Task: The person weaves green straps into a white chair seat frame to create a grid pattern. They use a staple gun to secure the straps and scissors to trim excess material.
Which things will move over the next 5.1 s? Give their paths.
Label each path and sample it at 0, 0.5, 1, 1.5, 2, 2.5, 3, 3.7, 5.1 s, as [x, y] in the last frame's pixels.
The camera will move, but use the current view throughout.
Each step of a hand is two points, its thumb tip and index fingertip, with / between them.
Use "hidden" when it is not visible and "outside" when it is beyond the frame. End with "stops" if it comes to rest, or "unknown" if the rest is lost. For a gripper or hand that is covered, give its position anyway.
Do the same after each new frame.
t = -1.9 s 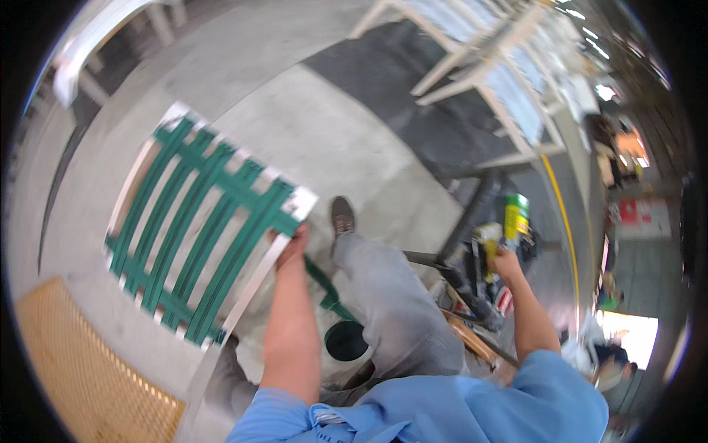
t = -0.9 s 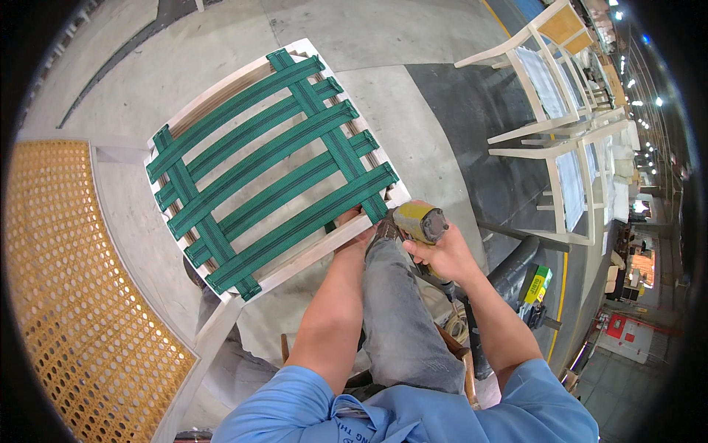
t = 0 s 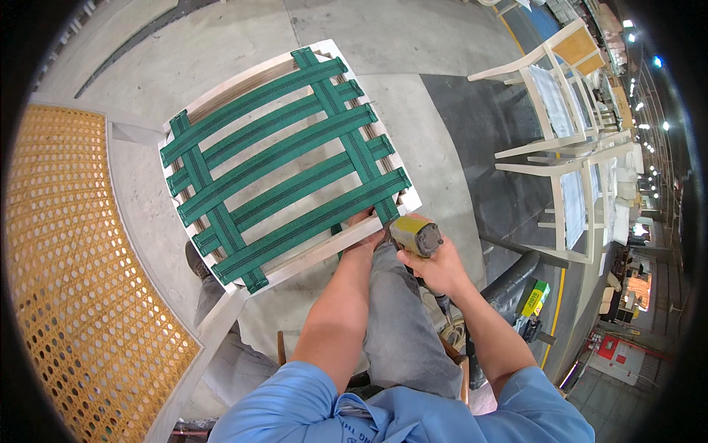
yellow pneumatic staple gun: [417, 244] [461, 277] [442, 245] [426, 234] [418, 240] [526, 281] [506, 320] [514, 301] [514, 301]
red-handled scissors: hidden hidden hidden hidden hidden hidden hidden [507, 362] [433, 287]
long green webbing strap: [386, 213] [373, 227] [376, 242] [366, 234] [363, 235] [368, 259] [348, 225] [361, 272] [369, 300]
left hand: [367, 193]/[378, 193] [377, 249]/[374, 234] [381, 201]/[386, 207] [372, 186]/[382, 191] [371, 183]/[381, 188] [377, 206]/[367, 201] [357, 212]/[345, 200] [359, 268]/[347, 255] [371, 273]/[378, 260]
right hand: [401, 256]/[408, 221] [444, 281]/[455, 245] [424, 248]/[427, 219] [410, 239]/[415, 209] [402, 245]/[407, 216] [519, 270]/[515, 264] [510, 302]/[500, 302] [484, 354]/[498, 348] [412, 273]/[407, 257]

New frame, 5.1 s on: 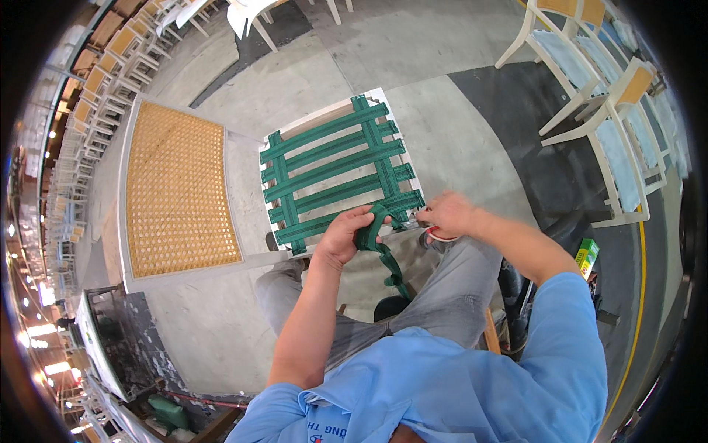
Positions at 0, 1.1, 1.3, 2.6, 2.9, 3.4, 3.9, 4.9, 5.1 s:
red-handled scissors: [426, 227] [544, 329] [544, 329] hidden hidden hidden hidden hidden hidden
long green webbing strap: [376, 238] [354, 254] [362, 261] [371, 259] [374, 251] [357, 243] [360, 235] [351, 203] [353, 203]
left hand: [371, 214]/[383, 209] [353, 253]/[350, 247] [359, 257]/[356, 252] [356, 244]/[358, 235] [367, 248]/[370, 238] [336, 220]/[344, 213] [335, 192]/[339, 193] [333, 163]/[334, 159] [326, 159]/[331, 159]
right hand: [430, 232]/[424, 218] [545, 327]/[555, 327] [544, 328]/[553, 328] [358, 222]/[375, 224] [357, 219]/[371, 223] [351, 203]/[354, 212] [345, 174]/[353, 175] [333, 138]/[334, 136] [333, 139]/[335, 139]

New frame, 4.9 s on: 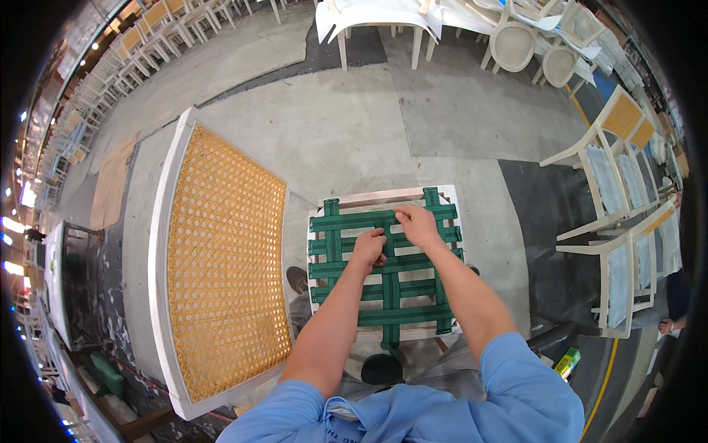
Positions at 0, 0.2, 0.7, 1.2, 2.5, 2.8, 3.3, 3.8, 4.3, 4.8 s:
left hand: [386, 236]/[385, 230] [377, 227]/[379, 227] [382, 230]/[385, 229] [375, 204]/[374, 204] [376, 209]/[373, 205] [374, 216]/[371, 203] [387, 219]/[380, 196] [387, 219]/[378, 197] [388, 219]/[379, 199] [382, 217]/[373, 194]
right hand: [397, 213]/[396, 210] [391, 210]/[392, 208] [387, 208]/[388, 206] [385, 205]/[385, 202] [383, 207]/[383, 205] [384, 197]/[385, 197] [391, 191]/[390, 186] [390, 210]/[385, 197] [389, 210]/[385, 196] [422, 251]/[419, 240]

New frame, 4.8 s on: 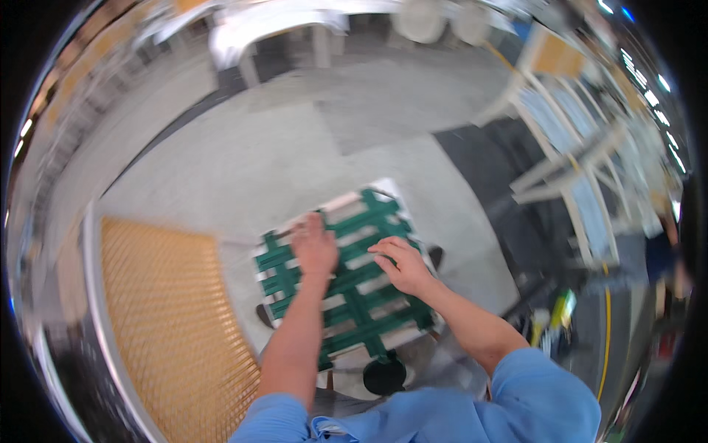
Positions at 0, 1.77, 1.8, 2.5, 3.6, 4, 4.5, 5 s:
yellow pneumatic staple gun: [538, 326] [328, 222] [327, 222] [322, 223] [327, 224] [341, 220] [553, 298] [543, 345]
long green webbing strap: [354, 301] [361, 302] [360, 302] [359, 300] [357, 298] [361, 300] [379, 338] [377, 342]
left hand: [329, 233]/[313, 213] [340, 228]/[324, 207] [340, 228]/[324, 208] [331, 227]/[322, 209] [327, 228]/[320, 213] [332, 227]/[324, 212] [366, 301]/[365, 289] [366, 333]/[351, 335]
right hand: [378, 259]/[372, 249] [324, 199]/[332, 205] [324, 200]/[332, 206] [318, 203]/[328, 207] [319, 205]/[328, 209] [329, 199]/[338, 205] [553, 262]/[545, 264] [546, 324]/[541, 323]

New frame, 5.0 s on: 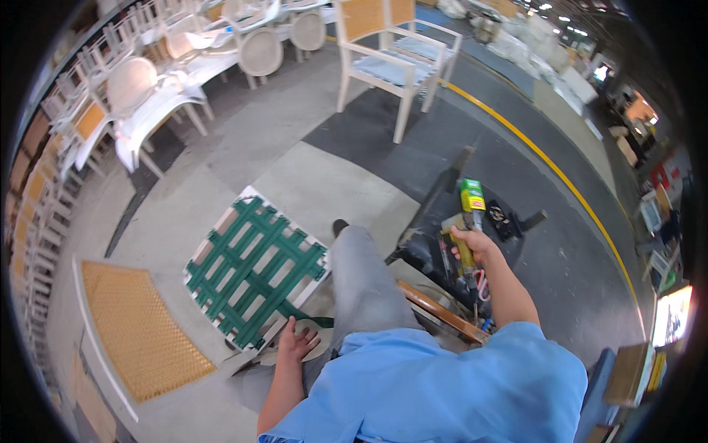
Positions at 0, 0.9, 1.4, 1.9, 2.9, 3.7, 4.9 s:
yellow pneumatic staple gun: [459, 246] [464, 260] stops
long green webbing strap: [290, 310] [290, 310] [302, 326] [316, 322] [306, 305] [289, 307] [288, 305]
left hand: [293, 314]/[293, 327] [286, 302]/[292, 303] [295, 307]/[296, 309] [348, 330]/[353, 334] [306, 302]/[289, 307] [303, 309]/[286, 316] [303, 318]/[287, 319]
right hand: [450, 227]/[449, 231] [459, 246]/[462, 238] [364, 271]/[360, 263] [297, 303]/[302, 311] [318, 305]/[319, 300] [296, 289]/[285, 293] [298, 286]/[288, 291]

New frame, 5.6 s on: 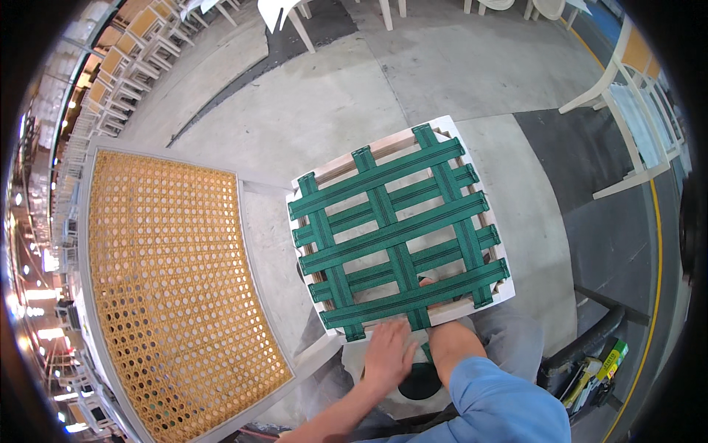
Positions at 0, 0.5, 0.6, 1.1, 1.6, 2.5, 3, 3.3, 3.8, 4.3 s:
yellow pneumatic staple gun: [582, 380] [582, 380] [582, 380] [582, 380] [580, 376] [459, 342] [454, 332] [447, 336] [466, 353] [485, 361]
long green webbing strap: [418, 318] [421, 328] [424, 327] [421, 312] [420, 313] [432, 298] [434, 298] [435, 295] [443, 303] [424, 344]
left hand: [418, 342]/[408, 328] [409, 310]/[418, 311] [412, 302]/[423, 302] [391, 292]/[400, 285] [407, 287]/[412, 290] [425, 287]/[425, 292] [423, 285]/[427, 288] [422, 279]/[426, 286] [453, 311]/[458, 319] [430, 339]/[438, 336]
right hand: [426, 275]/[412, 272] [417, 263]/[403, 261] [424, 264]/[410, 262] [435, 329]/[436, 327] [577, 375]/[586, 369] [444, 347]/[451, 342] [436, 336]/[445, 334] [428, 340]/[438, 334] [449, 348]/[454, 346] [470, 355]/[473, 351]

